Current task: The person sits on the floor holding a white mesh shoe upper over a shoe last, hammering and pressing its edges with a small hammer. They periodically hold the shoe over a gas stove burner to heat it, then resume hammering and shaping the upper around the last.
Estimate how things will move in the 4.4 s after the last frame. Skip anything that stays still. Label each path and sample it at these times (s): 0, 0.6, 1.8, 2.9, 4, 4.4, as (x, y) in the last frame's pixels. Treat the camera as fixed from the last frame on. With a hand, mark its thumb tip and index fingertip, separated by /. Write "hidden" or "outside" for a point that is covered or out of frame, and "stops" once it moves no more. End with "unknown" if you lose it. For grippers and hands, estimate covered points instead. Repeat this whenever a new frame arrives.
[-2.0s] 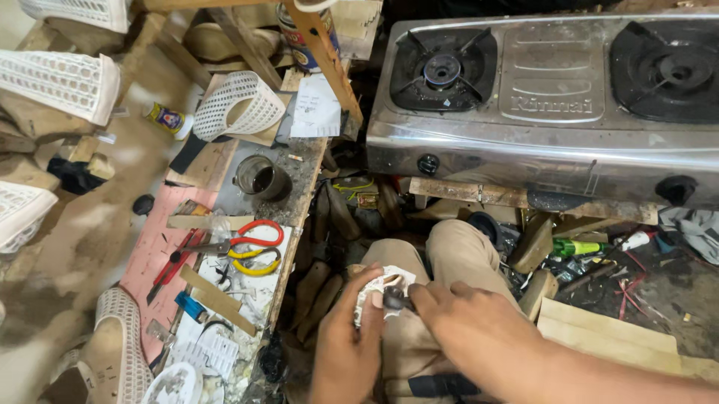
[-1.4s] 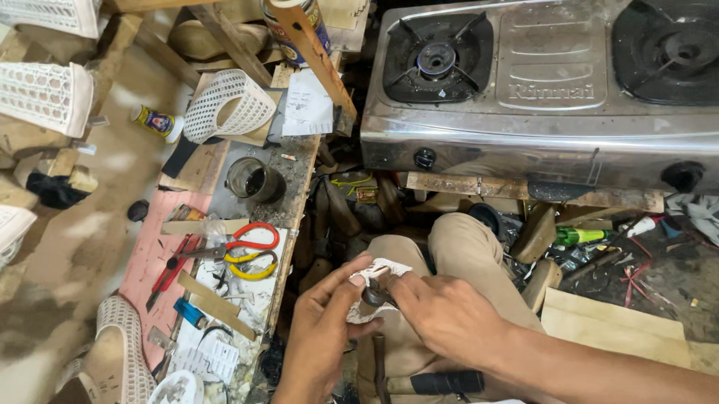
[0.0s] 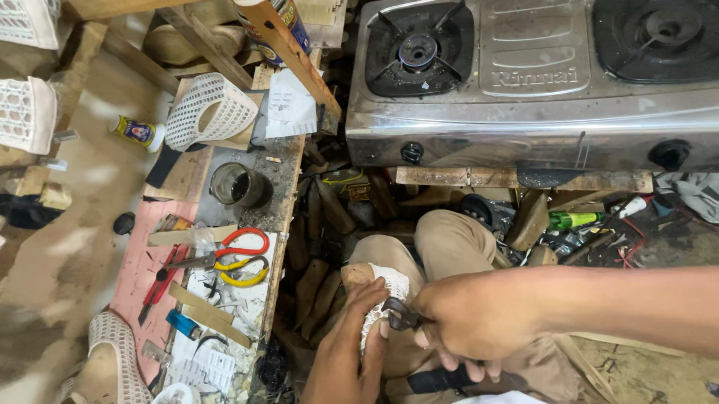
white mesh shoe upper on a last: (377, 294) (364, 293) (355, 288) (359, 278) (369, 269) (366, 265)
black metal pincers: (402, 315) (374, 322) (372, 346) (369, 326) (380, 310) (372, 316)
left hand: (381, 327)/(383, 292) (353, 305)/(363, 286) (347, 338)/(356, 316) (340, 320)/(352, 301) (370, 314)/(368, 291) (350, 308)/(354, 290)
right hand: (420, 336)/(445, 352) (425, 345)/(396, 322) (403, 366)/(392, 342) (399, 352)/(387, 319) (411, 342)/(404, 309) (416, 335)/(394, 309)

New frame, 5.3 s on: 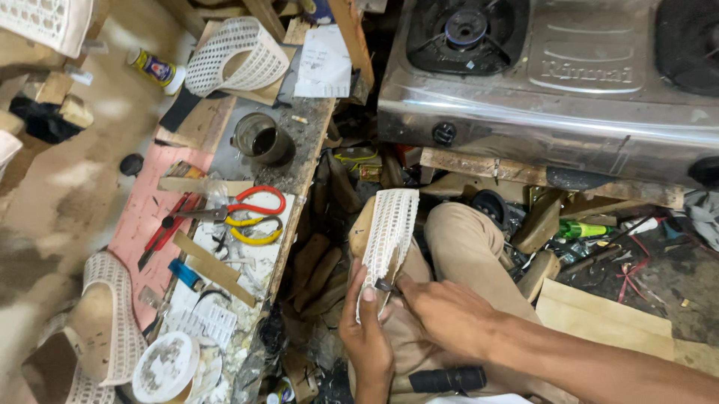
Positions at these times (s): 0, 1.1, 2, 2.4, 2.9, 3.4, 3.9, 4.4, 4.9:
white mesh shoe upper on a last: (383, 247) (379, 246) (383, 246) (402, 230) (367, 286) (445, 254) (471, 266) (497, 281) (477, 260)
black metal pincers: (388, 287) (384, 286) (388, 283) (257, 232) (243, 237) stops
left hand: (368, 291)/(366, 270) (362, 281)/(357, 262) (370, 276)/(360, 256) (383, 277)/(380, 266) (369, 303)/(337, 273) (450, 229)/(439, 191) (484, 243)/(484, 213) (509, 259)/(509, 230) (486, 229)/(484, 197)
right hand: (421, 317)/(411, 288) (415, 307)/(401, 286) (405, 300)/(408, 294) (281, 249)/(275, 227) (322, 248)/(312, 228) (468, 232)/(451, 216) (491, 217)/(463, 212) (512, 235)/(488, 229) (469, 318)/(463, 303)

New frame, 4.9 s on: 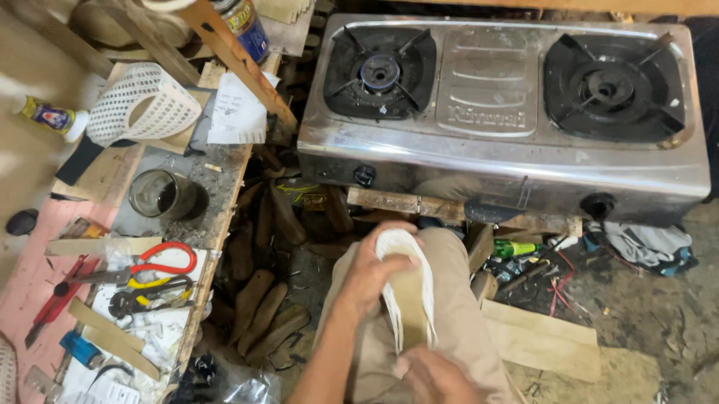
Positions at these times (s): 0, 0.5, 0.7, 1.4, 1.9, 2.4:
white mesh shoe upper on a last: (408, 294) (407, 304) (402, 310) (402, 317) (399, 316) (396, 316)
small hammer with black-wrapped handle: hidden hidden (503, 344) (443, 310) (461, 291) (409, 294)
left hand: (414, 264)/(412, 231) (392, 233)/(410, 240) (381, 244)/(398, 250) (377, 250)/(388, 254) (372, 246)/(381, 251) (365, 247)/(381, 248)
right hand: (404, 354)/(398, 337) outside/(387, 388) (475, 351)/(480, 321) (456, 302)/(437, 316) (440, 286)/(428, 295) (411, 292)/(421, 281)

